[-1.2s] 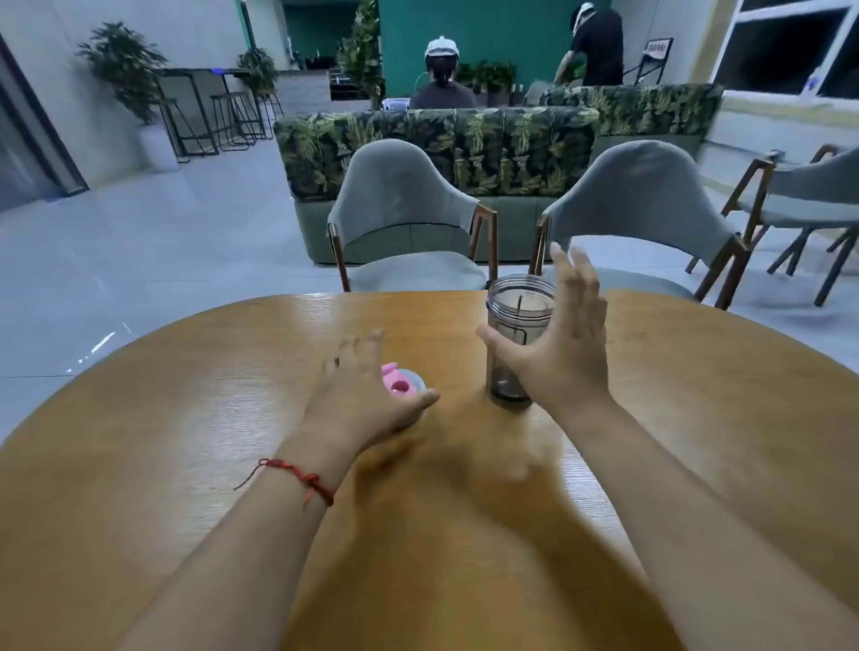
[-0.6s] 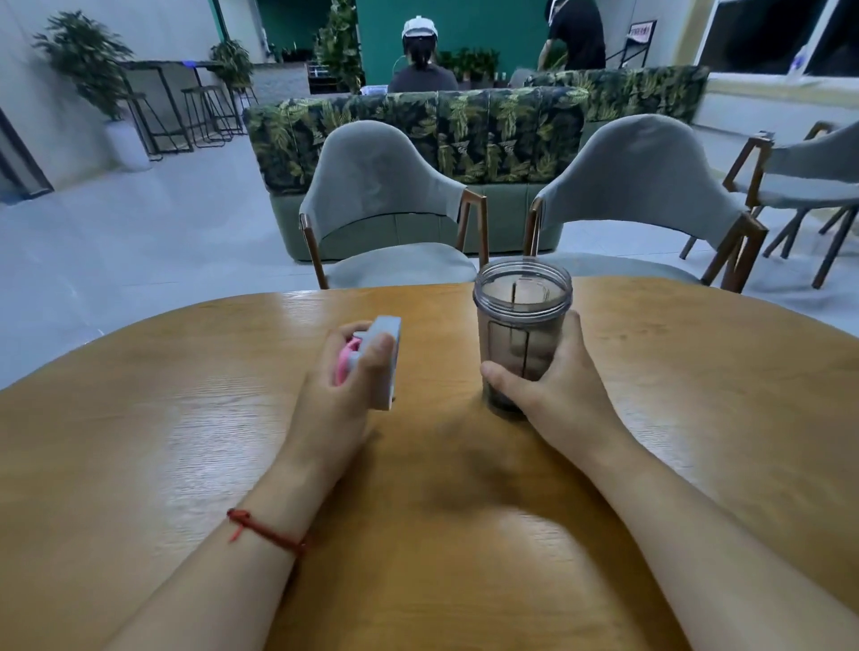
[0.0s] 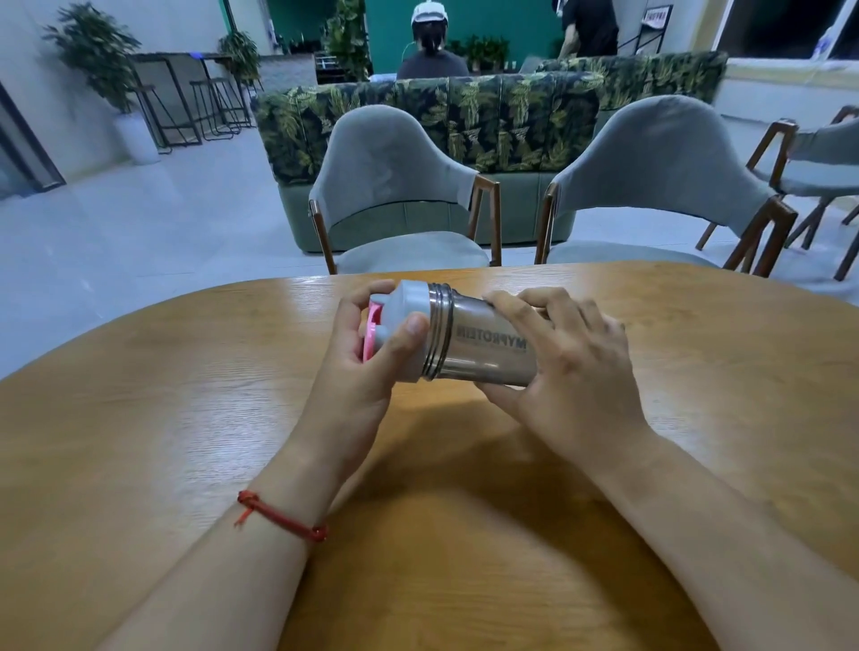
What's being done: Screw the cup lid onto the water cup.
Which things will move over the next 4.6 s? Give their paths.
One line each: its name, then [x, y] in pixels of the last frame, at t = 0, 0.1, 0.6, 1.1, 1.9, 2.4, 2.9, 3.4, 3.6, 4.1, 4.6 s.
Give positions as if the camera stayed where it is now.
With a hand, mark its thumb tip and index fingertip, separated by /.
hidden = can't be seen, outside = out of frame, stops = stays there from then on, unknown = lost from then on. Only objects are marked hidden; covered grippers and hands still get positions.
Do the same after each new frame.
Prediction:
translucent smoky shaker cup: [494, 344] [491, 345] [483, 399] [478, 412] [468, 379] [477, 418] [446, 348] [443, 336] [453, 347] [433, 339] [428, 342]
gray lid with pink flip cap: [401, 329] [403, 332] [397, 335] [392, 339] [381, 329] [389, 339] [339, 314] [343, 317] [352, 315] [335, 323] [332, 330]
left hand: [416, 321]/[398, 287] [416, 324]/[402, 290] [426, 347]/[415, 295] [416, 344]/[415, 294] [408, 316]/[406, 289] [407, 347]/[414, 295] [369, 296]/[365, 276] [370, 300]/[363, 284] [378, 303]/[371, 279] [360, 299]/[364, 298] [354, 295]/[360, 302]
right hand: [482, 375]/[506, 290] [479, 378]/[502, 291] [469, 425]/[469, 347] [471, 395]/[456, 393] [451, 419]/[453, 327] [468, 384]/[455, 404] [474, 394]/[471, 324] [476, 377]/[483, 320] [515, 310]/[481, 366] [475, 369]/[483, 316] [474, 388]/[479, 314]

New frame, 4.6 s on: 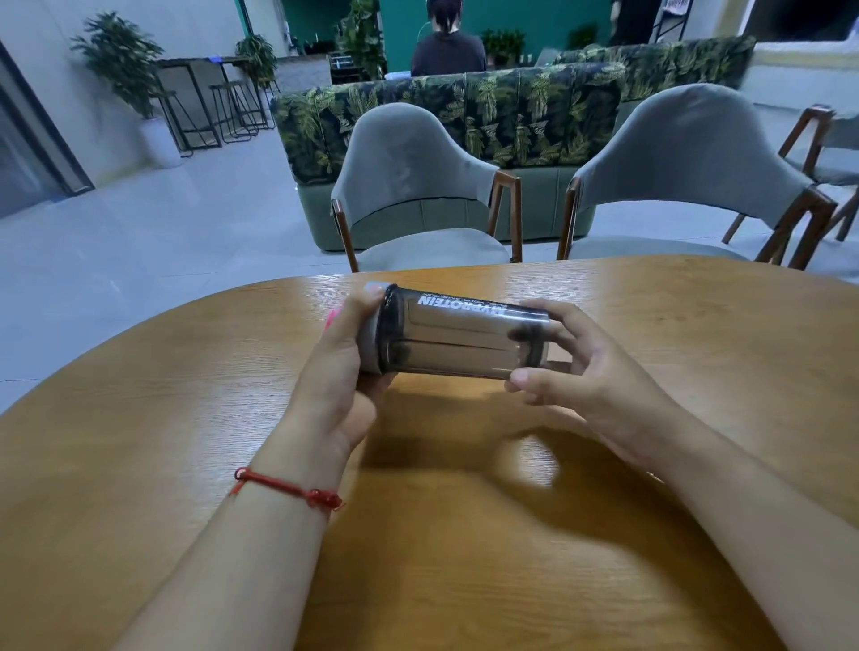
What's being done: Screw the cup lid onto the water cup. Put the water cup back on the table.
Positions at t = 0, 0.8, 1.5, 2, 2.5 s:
translucent smoky shaker cup: [466, 337] [475, 358] [462, 327] [356, 298] [205, 313]
gray lid with pink flip cap: [368, 326] [381, 345] [402, 224] [287, 235] [180, 248]
left hand: [388, 291]/[394, 298] [401, 300]/[412, 309] [502, 335]/[489, 327] [390, 316]/[366, 281] [225, 336]/[170, 296]
right hand: [510, 383]/[513, 309] [498, 386]/[526, 344] [519, 324]/[442, 409] [378, 362]/[426, 280] [231, 319]/[214, 311]

